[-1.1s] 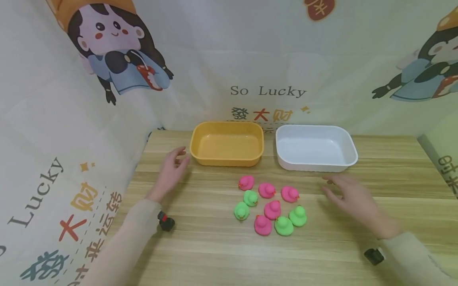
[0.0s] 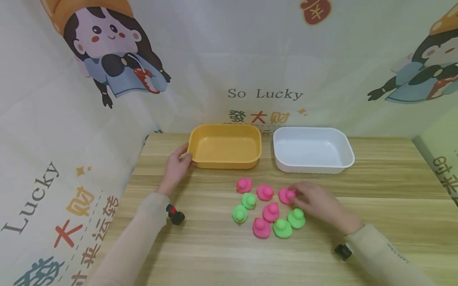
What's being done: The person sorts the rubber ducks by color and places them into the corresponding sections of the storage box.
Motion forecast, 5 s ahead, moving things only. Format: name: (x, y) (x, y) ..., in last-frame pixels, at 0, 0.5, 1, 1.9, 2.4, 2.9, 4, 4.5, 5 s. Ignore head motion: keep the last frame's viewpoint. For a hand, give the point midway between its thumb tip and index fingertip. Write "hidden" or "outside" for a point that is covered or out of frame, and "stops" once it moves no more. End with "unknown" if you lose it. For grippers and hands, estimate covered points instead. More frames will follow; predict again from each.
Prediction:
pink rubber duck: (287, 195) (287, 195) (283, 185) (251, 144) (236, 144) stops
right hand: (279, 192) (278, 191) (276, 181) (244, 143) (230, 144) (226, 143) (244, 140) (255, 161) (263, 189)

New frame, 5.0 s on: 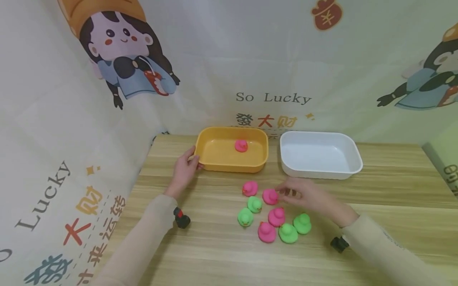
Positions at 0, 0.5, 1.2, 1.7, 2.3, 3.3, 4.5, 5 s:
pink rubber duck: (276, 217) (276, 217) (276, 216) (276, 202) (259, 162) (235, 147) stops
right hand: (269, 192) (270, 205) (269, 208) (270, 195) (255, 159) (231, 146) (234, 143) (244, 143)

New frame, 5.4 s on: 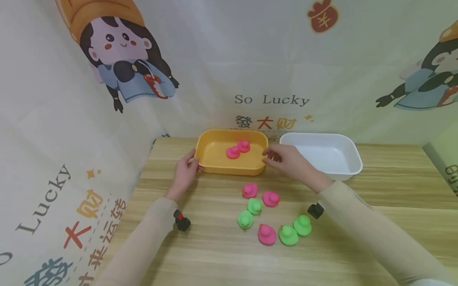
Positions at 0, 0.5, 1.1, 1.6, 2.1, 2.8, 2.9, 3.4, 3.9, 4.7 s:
pink rubber duck: (270, 199) (270, 199) (270, 199) (270, 197) (270, 198) (266, 178) (262, 169) (251, 150) (247, 152) (241, 156)
right hand: (255, 158) (267, 182) (269, 194) (265, 195) (264, 194) (260, 176) (258, 168) (247, 150) (240, 149) (236, 156)

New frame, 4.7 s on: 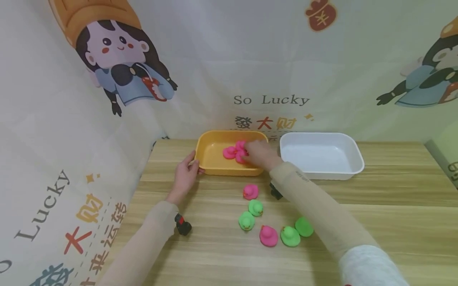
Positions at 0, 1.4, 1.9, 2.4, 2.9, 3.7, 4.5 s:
pink rubber duck: (268, 236) (268, 236) (268, 236) (268, 236) (268, 235) (267, 230) (266, 160)
right hand: (236, 156) (250, 169) (259, 190) (262, 219) (260, 228) (260, 221) (258, 157)

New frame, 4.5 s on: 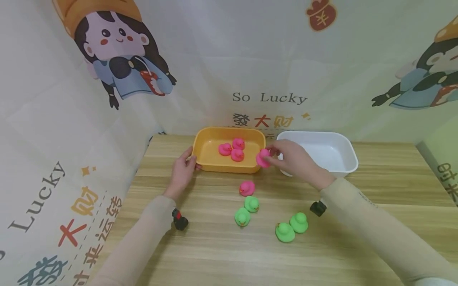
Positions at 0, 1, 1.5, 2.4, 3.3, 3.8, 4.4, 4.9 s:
pink rubber duck: (263, 157) (254, 147) stops
right hand: (256, 154) (245, 145) (246, 146) (248, 149) (242, 182) (235, 186) (236, 188) (241, 187)

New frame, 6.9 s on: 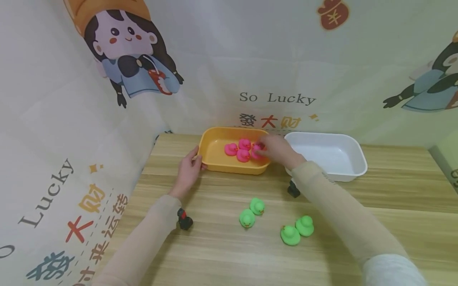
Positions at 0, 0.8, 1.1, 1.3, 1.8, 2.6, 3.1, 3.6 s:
right hand: (248, 150) (248, 154) (247, 153) (248, 149) (256, 150) (285, 157) (315, 157) (346, 157)

